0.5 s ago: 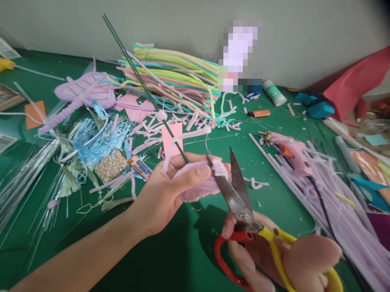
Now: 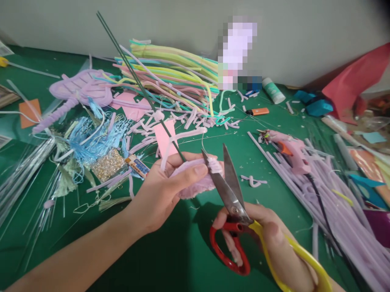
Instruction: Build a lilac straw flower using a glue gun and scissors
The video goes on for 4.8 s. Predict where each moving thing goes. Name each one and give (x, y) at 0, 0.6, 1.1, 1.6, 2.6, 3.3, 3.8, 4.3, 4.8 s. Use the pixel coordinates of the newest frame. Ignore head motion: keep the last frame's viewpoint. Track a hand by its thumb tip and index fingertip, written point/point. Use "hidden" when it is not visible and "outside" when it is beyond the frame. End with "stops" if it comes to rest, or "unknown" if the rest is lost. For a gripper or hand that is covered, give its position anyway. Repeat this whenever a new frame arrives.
scissors with red and yellow handles: (239, 214) (238, 216) (241, 220) (242, 220) (241, 193) stops
lilac pipe-cleaner petal on green wire stem: (193, 176) (192, 178) (194, 179) (194, 178) (198, 188) (200, 198) (201, 194) (206, 187) (206, 175)
left hand: (208, 164)/(209, 164) (212, 168)/(209, 165) (214, 172)/(213, 168) (213, 169)/(213, 165) (215, 182)/(208, 178) (227, 195)/(210, 191) (220, 188)/(207, 186) (223, 199)/(212, 188) (220, 185)/(213, 194)
right hand: (274, 225)/(217, 232) (234, 230)/(219, 235) (221, 241)/(234, 245) (221, 236)/(235, 238) (232, 172)/(236, 200) (216, 191)/(232, 208) (225, 179)/(227, 197) (228, 178)/(232, 193) (242, 164)/(235, 187)

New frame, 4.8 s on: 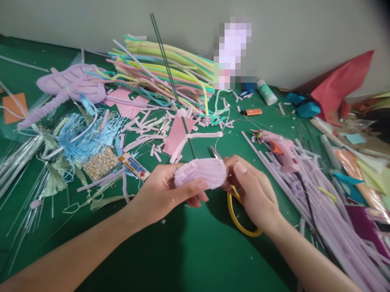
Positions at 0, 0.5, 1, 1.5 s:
lilac pipe-cleaner petal on green wire stem: (200, 173) (202, 182) (205, 186) (202, 179)
left hand: (213, 183)/(206, 192) (216, 195)/(209, 203) (217, 198)/(210, 203) (217, 193)/(204, 200)
right hand: (234, 162)/(227, 185) (220, 178)/(233, 194) (227, 173)/(232, 191) (226, 175)/(226, 190)

